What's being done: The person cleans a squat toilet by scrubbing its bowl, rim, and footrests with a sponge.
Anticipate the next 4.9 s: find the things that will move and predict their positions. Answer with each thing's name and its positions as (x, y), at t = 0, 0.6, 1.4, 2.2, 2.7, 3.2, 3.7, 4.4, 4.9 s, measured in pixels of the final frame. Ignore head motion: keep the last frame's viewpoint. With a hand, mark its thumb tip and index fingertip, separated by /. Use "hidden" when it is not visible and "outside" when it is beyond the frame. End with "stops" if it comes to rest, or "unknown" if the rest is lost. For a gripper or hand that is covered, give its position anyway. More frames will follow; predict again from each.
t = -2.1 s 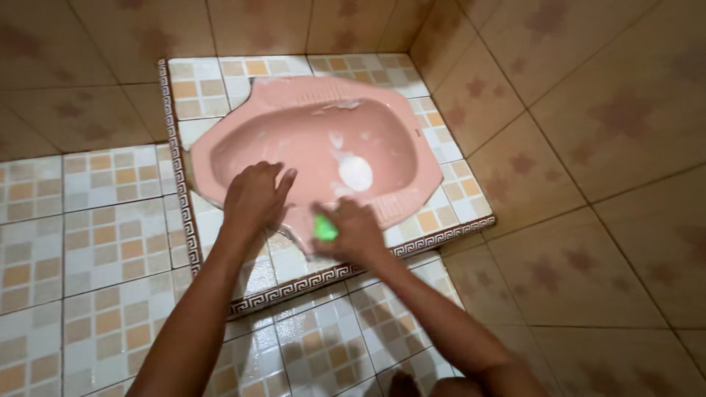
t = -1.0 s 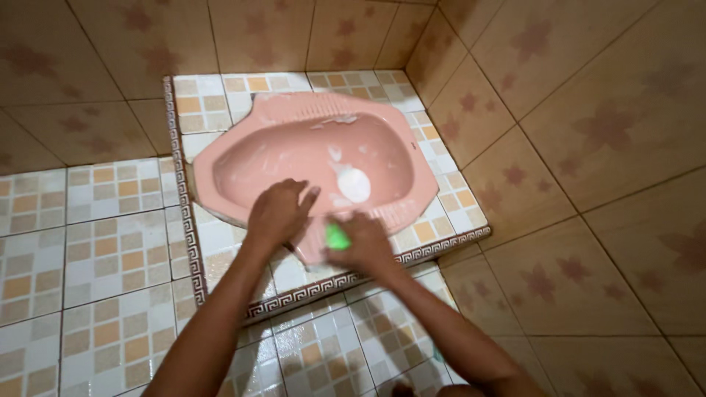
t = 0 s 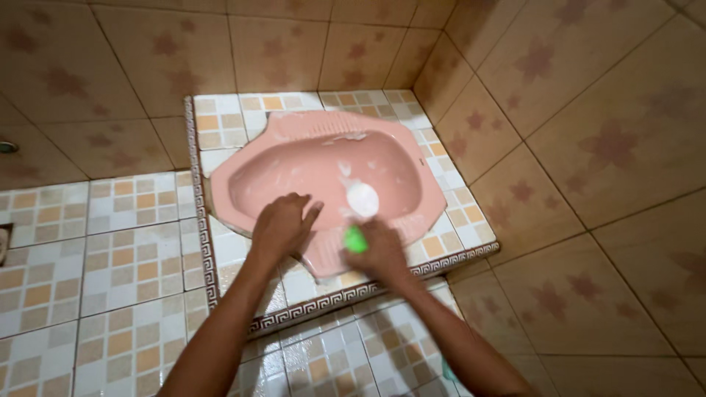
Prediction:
green scrubbing sponge: (355, 239) (386, 218) (337, 246) (368, 216) (360, 214) (364, 219) (374, 220) (377, 232) (359, 235)
left hand: (319, 204)/(309, 200) (313, 201)/(304, 197) (316, 200)/(306, 197) (312, 198)/(304, 196) (313, 199)/(304, 195) (334, 212)/(322, 209) (331, 207)/(320, 203) stops
right hand: (342, 255)/(353, 221) (369, 230)/(383, 200) (328, 260)/(330, 225) (355, 228)/(366, 198) (346, 224)/(356, 194) (351, 228)/(364, 200) (363, 232)/(375, 201) (363, 248)/(373, 214) (345, 254)/(354, 217)

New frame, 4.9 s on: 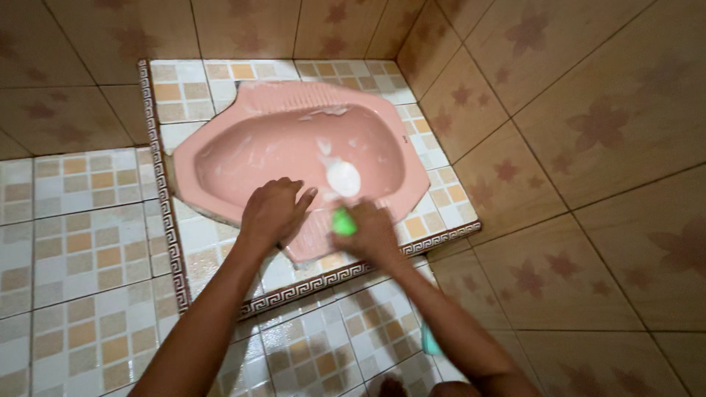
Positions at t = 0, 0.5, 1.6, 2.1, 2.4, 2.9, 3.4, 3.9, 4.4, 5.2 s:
green scrubbing sponge: (344, 223) (331, 240) (360, 214) (373, 204) (325, 250) (330, 243) (343, 235) (359, 226) (364, 218) (335, 239)
right hand: (330, 242)/(338, 204) (317, 255)/(322, 218) (340, 231)/(351, 195) (352, 218)/(364, 187) (319, 261)/(319, 222) (320, 260)/(319, 223) (333, 254)/(335, 213) (342, 240)/(351, 203) (347, 231)/(360, 196) (325, 250)/(329, 215)

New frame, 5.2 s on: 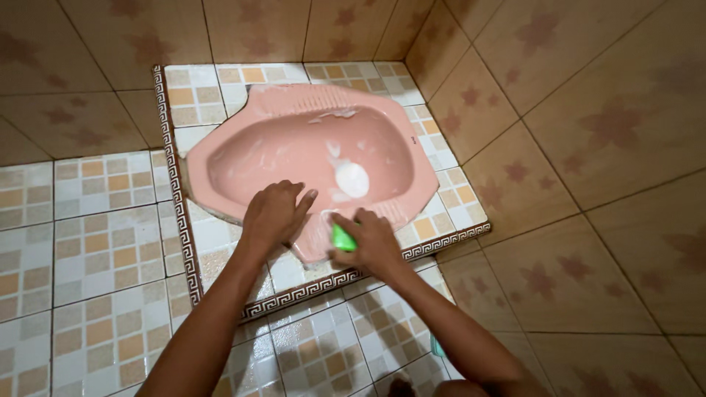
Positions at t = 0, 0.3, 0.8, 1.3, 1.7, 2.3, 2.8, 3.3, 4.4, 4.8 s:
green scrubbing sponge: (343, 238) (376, 202) (383, 205) (391, 206) (413, 195) (310, 231) (302, 225) (317, 241) (387, 206) (383, 215)
left hand: (314, 195)/(303, 190) (319, 195)/(308, 191) (329, 195)/(319, 193) (336, 199)/(326, 197) (340, 199)/(331, 197) (306, 186)/(299, 188) (289, 181)/(281, 181) (303, 183)/(294, 182) (314, 189)/(306, 187) (317, 191)/(308, 187)
right hand: (334, 249)/(337, 214) (362, 211)/(375, 181) (368, 214)/(385, 182) (373, 213)/(392, 183) (397, 205)/(416, 185) (301, 248)/(303, 211) (293, 242)/(296, 205) (312, 255)/(314, 218) (365, 223)/(376, 189) (369, 231)/(376, 196)

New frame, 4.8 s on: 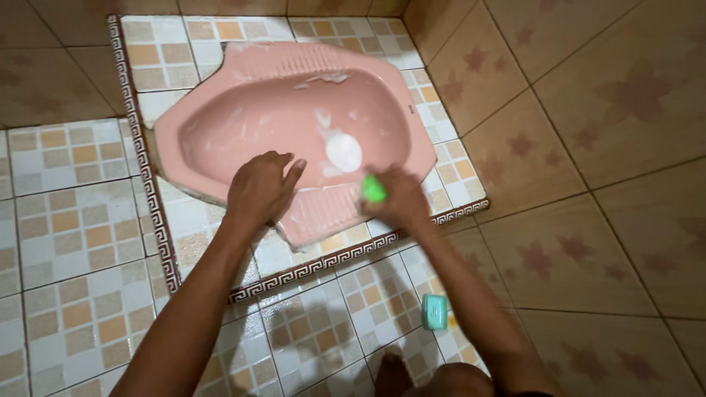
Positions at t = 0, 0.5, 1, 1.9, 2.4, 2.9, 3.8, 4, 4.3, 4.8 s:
green scrubbing sponge: (374, 190) (385, 163) (386, 170) (163, 93) (301, 39) (329, 43) (329, 48) (294, 51) (336, 45) (313, 49)
left hand: (302, 163)/(292, 159) (305, 163)/(295, 159) (292, 158)/(281, 156) (128, 131)/(133, 129) (141, 117)/(131, 111) (160, 97)/(171, 107) (230, 75)/(226, 65) (233, 71)/(231, 67) (229, 72)/(230, 57) (233, 83)/(230, 59)
right hand: (359, 206)/(366, 168) (361, 176)/(376, 140) (369, 179)/(391, 145) (151, 103)/(162, 76) (279, 44)/(298, 34) (307, 44)/(325, 25) (316, 51)/(329, 30) (284, 54)/(295, 32) (327, 51)/(338, 27) (299, 58)/(307, 31)

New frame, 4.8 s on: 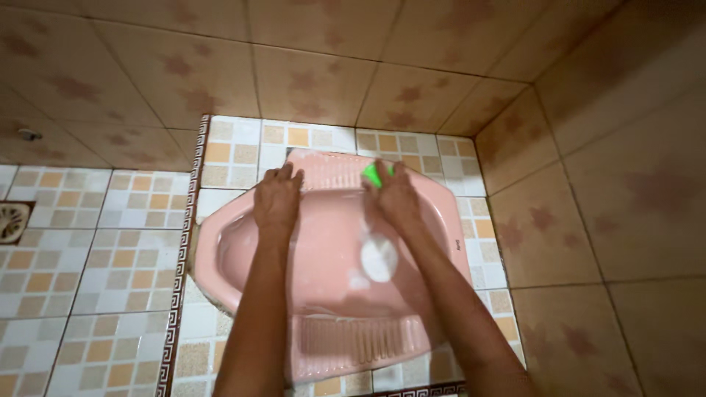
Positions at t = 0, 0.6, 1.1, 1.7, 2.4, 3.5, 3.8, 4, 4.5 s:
green scrubbing sponge: (373, 174) (350, 162) (331, 177) (317, 162) (320, 171) (332, 178) (324, 176) (366, 168) (333, 156)
left hand: (293, 192)/(297, 172) (294, 195)/(294, 171) (292, 191)/(291, 165) (299, 196)/(287, 167) (303, 196)/(288, 170) (303, 201)/(282, 170) (302, 201)/(283, 177) (296, 196)/(278, 172) (286, 194)/(277, 175)
right hand: (357, 181)/(372, 157) (341, 171)/(353, 151) (328, 188)/(335, 162) (306, 172)/(313, 148) (310, 175)/(319, 154) (324, 184)/(334, 157) (323, 184)/(333, 160) (352, 173)/(367, 154) (322, 157)/(342, 141)

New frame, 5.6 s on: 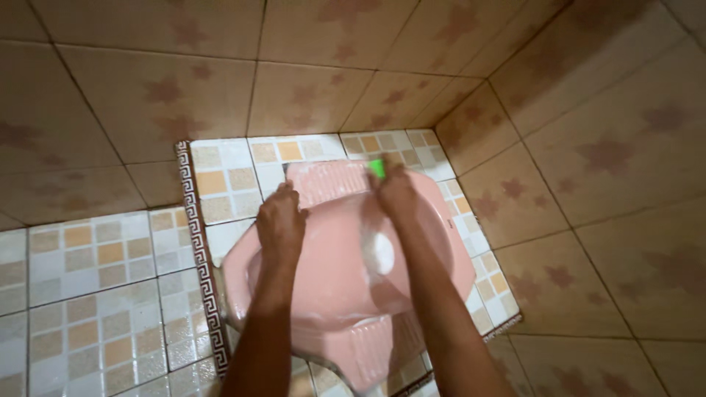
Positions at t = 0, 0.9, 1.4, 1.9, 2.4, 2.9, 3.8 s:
green scrubbing sponge: (377, 169) (394, 265) (366, 333) (367, 333) (382, 360) (415, 316) (393, 330)
left hand: (306, 212)/(296, 200) (345, 268)/(336, 247) (355, 328)/(345, 307) (358, 342)/(345, 308) (404, 318)/(384, 295) (389, 318)/(370, 298) (383, 316)/(367, 300)
right hand: (367, 173)/(384, 154) (387, 281)/(392, 245) (358, 358)/(360, 310) (363, 358)/(360, 315) (385, 372)/(390, 328) (406, 338)/(416, 297) (386, 350)/(394, 305)

